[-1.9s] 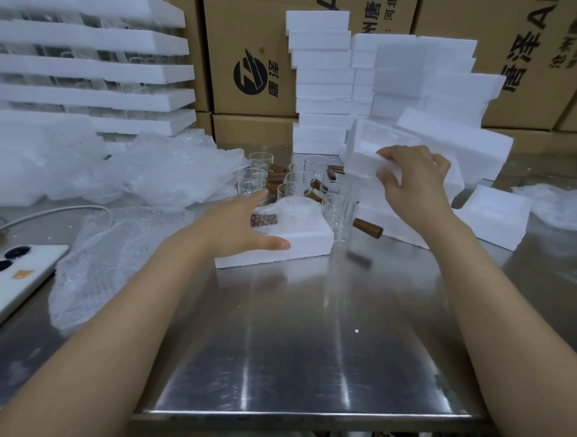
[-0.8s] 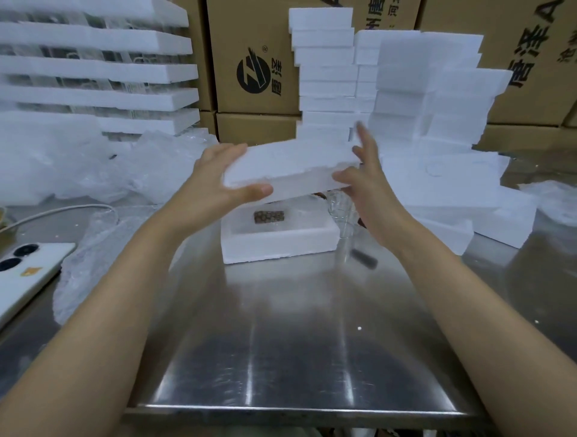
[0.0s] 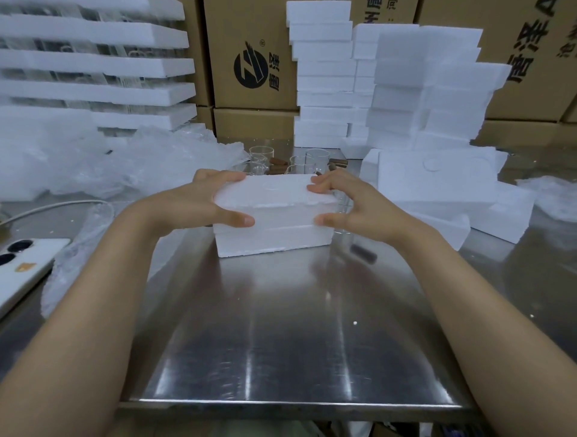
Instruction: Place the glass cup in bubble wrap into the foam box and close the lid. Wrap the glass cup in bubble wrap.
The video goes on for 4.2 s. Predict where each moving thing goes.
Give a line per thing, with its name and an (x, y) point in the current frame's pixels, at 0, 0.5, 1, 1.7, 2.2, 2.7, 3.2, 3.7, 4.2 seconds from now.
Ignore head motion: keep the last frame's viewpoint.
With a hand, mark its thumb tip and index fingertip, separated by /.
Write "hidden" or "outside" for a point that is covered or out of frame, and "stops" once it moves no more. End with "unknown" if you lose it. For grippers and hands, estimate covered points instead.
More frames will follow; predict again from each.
white foam box lid: (275, 200) (273, 200) (274, 201) (264, 64) (261, 89) (259, 111) (257, 131) stops
white foam box base: (275, 239) (275, 240) (275, 239) (270, 93) (266, 114) (263, 133) (260, 149) stops
white molded foam tray: (437, 178) (437, 178) (437, 178) (437, 178) (437, 178) (437, 178) (437, 178) (437, 178) (426, 171)
left hand: (253, 218)/(250, 174) (240, 239)/(246, 177) (241, 239)/(246, 177) (261, 95)/(232, 47) unknown
right hand: (314, 217)/(308, 190) (313, 217)/(308, 190) (312, 216)/(307, 191) (270, 237)/(256, 232) unknown

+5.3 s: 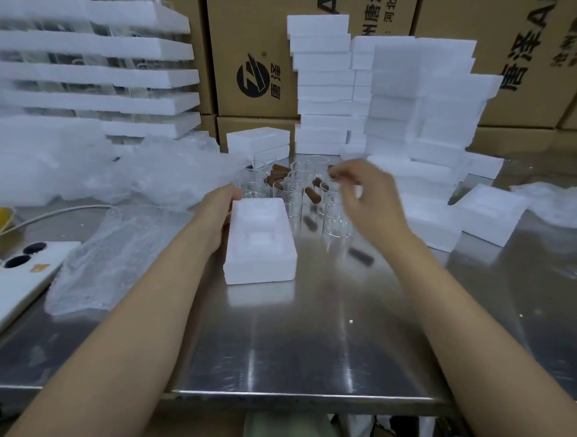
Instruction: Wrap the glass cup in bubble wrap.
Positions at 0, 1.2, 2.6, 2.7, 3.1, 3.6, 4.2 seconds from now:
white molded foam tray: (260, 240) (235, 239) (273, 238) (274, 238) (270, 245) stops
white molded foam tray: (426, 222) (309, 203) (334, 245) stops
glass cup with wooden handle: (338, 216) hidden hidden (357, 214) (351, 161) (305, 178) (300, 182)
left hand: (242, 201)/(242, 199) (222, 211)/(230, 192) (249, 216)/(252, 189) (252, 216)/(254, 187) (270, 191)/(265, 173) (299, 179)/(303, 176) (285, 174)/(287, 173)
right hand: (345, 178)/(329, 170) (328, 208)/(327, 206) (367, 224)/(362, 217) (367, 230)/(365, 223) (362, 181)/(359, 173) (318, 201)/(306, 179) (307, 217)/(311, 203)

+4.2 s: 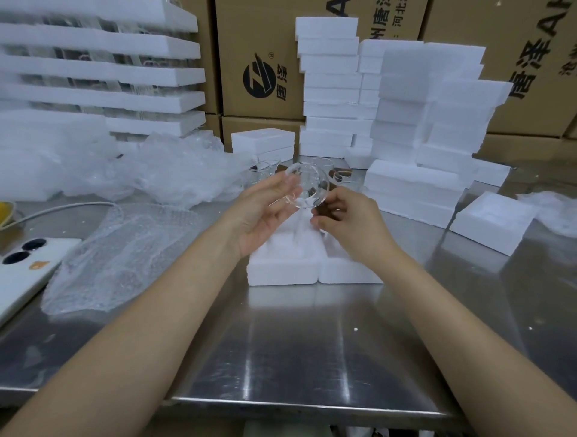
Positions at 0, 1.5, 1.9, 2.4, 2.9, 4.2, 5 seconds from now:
glass cup with wooden handle: (307, 185) (316, 179) (315, 164) (317, 182) (318, 166) (312, 171) (322, 176)
left hand: (292, 176)/(293, 175) (308, 190)/(302, 159) (310, 188)/(301, 137) (321, 198)/(300, 158) (312, 177)/(308, 173) (293, 167)/(313, 171) (284, 182)/(294, 190)
right hand: (312, 220)/(316, 206) (323, 207)/(307, 207) (342, 170)/(319, 180) (326, 188)/(318, 186) (330, 178)/(334, 173) (325, 181)/(329, 171) (308, 185)/(321, 173)

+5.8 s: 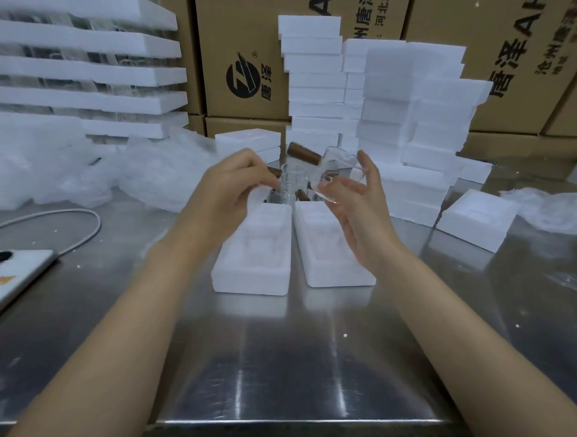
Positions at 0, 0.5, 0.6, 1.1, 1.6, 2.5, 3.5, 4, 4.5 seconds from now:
glass cup with wooden handle: (337, 175) (338, 179) (334, 180) (326, 206) (311, 196) hidden hidden (291, 172) (281, 175)
clear bubble wrap bag: (194, 225) (241, 195) (243, 190) (241, 196) (285, 187) (324, 193) (324, 198) (329, 200) (315, 197)
left hand: (246, 179)/(272, 177) (295, 210)/(288, 204) (295, 239)/(283, 223) (284, 221)/(256, 233) (291, 202)/(280, 214) (355, 249)/(347, 260) (381, 274)/(369, 279) (312, 173)/(295, 163) (287, 192)/(276, 146)
right hand: (318, 184)/(355, 148) (335, 166)/(338, 179) (336, 165)/(325, 181) (324, 172)/(328, 201) (314, 173)/(309, 202) unknown

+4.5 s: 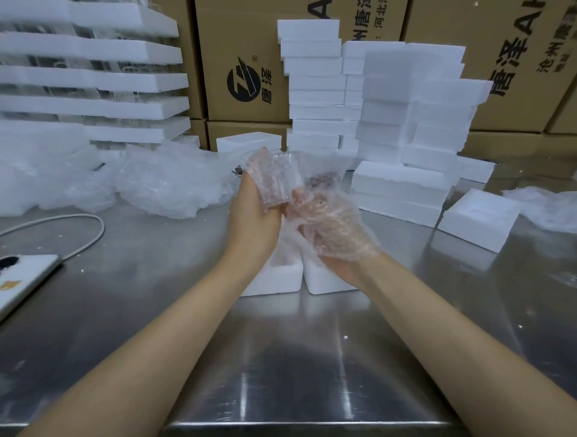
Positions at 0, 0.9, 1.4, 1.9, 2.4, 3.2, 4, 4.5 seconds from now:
glass cup with wooden handle: (279, 178) (289, 195) (298, 179) (282, 182) (290, 187) (290, 177) (308, 186) (294, 200)
clear bubble wrap bag: (311, 200) (298, 242) (293, 197) (273, 179) (285, 193) (287, 189) (306, 189) (296, 202)
left hand: (286, 195)/(275, 150) (294, 198)/(295, 174) (259, 158)/(276, 182) (250, 160)/(253, 154) (279, 158)/(285, 201) (260, 166)/(280, 150) (283, 166)/(281, 128) (279, 187)/(276, 199)
right hand: (280, 224)/(291, 206) (305, 168)/(294, 188) (332, 160)/(316, 169) (308, 173)/(298, 171) (298, 185)/(295, 171) (299, 187)/(299, 163) (300, 218)/(303, 165) (301, 234)/(287, 174)

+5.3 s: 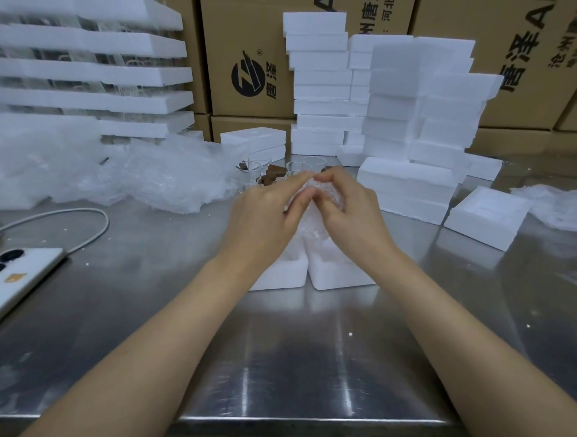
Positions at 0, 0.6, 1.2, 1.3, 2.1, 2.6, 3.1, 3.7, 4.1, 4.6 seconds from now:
glass cup with wooden handle: (314, 198) (307, 196) (302, 193) (305, 197) (314, 194) (299, 196) (303, 200) (308, 202) (311, 204) (268, 191)
clear bubble wrap bag: (313, 203) (307, 199) (302, 195) (305, 199) (310, 192) (294, 188) (300, 194) (308, 195) (311, 193) (265, 186)
left hand: (313, 184)/(313, 163) (304, 181)/(302, 159) (279, 177)/(281, 187) (284, 181)/(291, 172) (306, 183)/(238, 118) (284, 184)/(292, 173) (295, 191)/(293, 190) (301, 185)/(294, 212) (303, 197)/(290, 220) (249, 167)/(236, 194)
right hand: (314, 188)/(311, 182) (318, 180)/(301, 166) (307, 192)/(302, 168) (313, 199)/(300, 176) (319, 186)/(321, 181) (296, 186)/(286, 172) (311, 189)/(300, 183) (316, 189)/(305, 203) (329, 203)/(308, 209) (307, 192)/(302, 179)

